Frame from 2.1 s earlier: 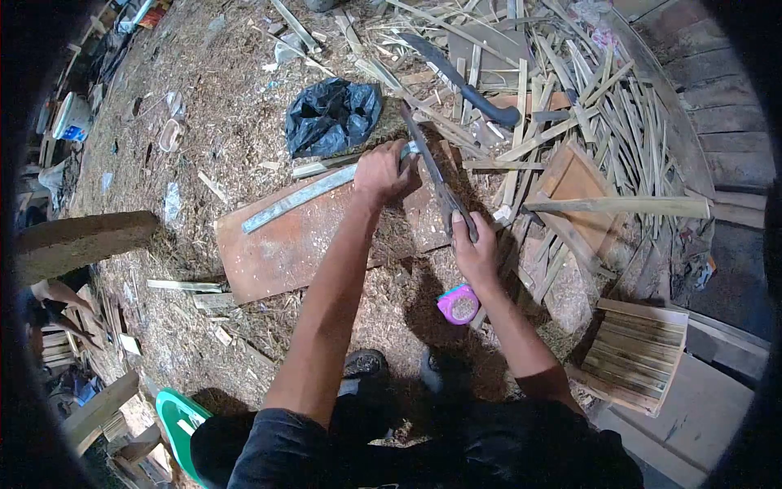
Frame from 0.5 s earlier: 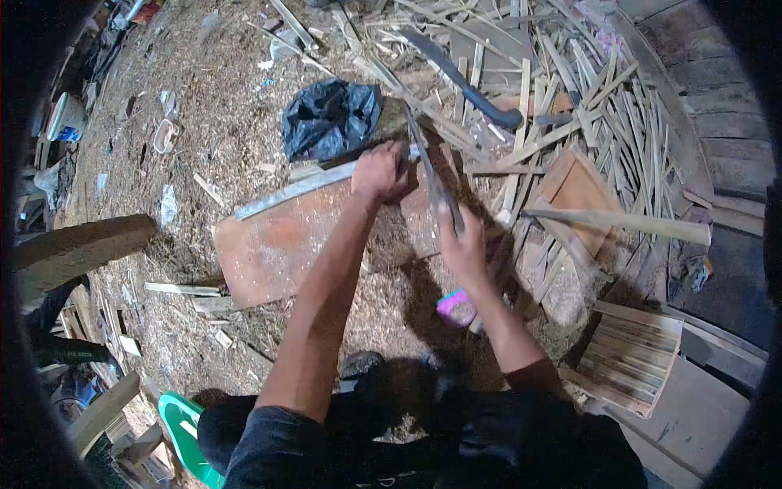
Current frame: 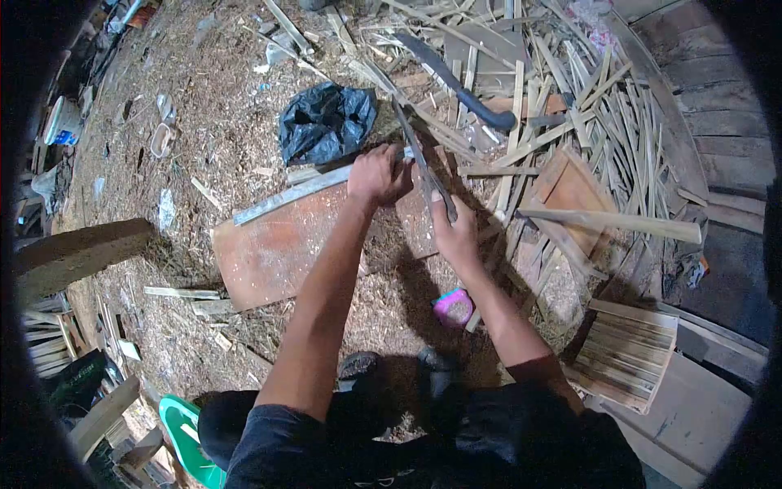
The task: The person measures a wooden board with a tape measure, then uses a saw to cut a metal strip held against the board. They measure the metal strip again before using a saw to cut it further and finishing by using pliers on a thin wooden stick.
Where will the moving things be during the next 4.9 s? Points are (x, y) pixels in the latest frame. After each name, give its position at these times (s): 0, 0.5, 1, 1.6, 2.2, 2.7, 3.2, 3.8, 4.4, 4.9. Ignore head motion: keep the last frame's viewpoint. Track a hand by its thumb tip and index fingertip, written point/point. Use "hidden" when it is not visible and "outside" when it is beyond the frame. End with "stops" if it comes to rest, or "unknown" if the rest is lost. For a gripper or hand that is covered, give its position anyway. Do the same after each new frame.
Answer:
hand saw: (423, 164) (420, 159) (423, 167) (425, 180) (430, 192) (417, 156) (433, 193) (430, 195) (427, 180) (423, 168)
right hand: (433, 199)/(438, 209) (441, 184)/(442, 209) (444, 204)/(439, 223) (441, 217)/(439, 235) (446, 221)/(442, 241) (439, 194)/(437, 216) (451, 223)/(445, 245) (449, 227)/(445, 250) (447, 219)/(445, 241) (444, 215)/(439, 232)

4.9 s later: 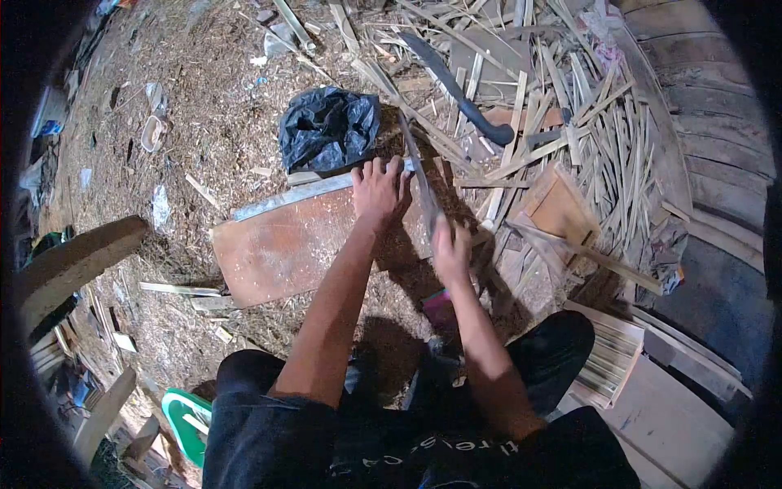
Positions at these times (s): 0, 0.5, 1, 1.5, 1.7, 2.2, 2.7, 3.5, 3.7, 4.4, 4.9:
hand saw: (423, 183) (424, 192) (424, 187) (425, 196) (419, 176) (428, 207) (420, 173) (423, 187) (420, 173) (419, 170) (433, 214)
right hand: (440, 230)/(433, 243) (437, 231)/(434, 235) (442, 228)/(438, 243) (438, 232)/(434, 233) (436, 221)/(434, 225) (444, 238)/(437, 256) (440, 223)/(435, 237) (439, 221)/(434, 239) (441, 218)/(436, 232) (439, 213)/(436, 230) (447, 245)/(438, 257)

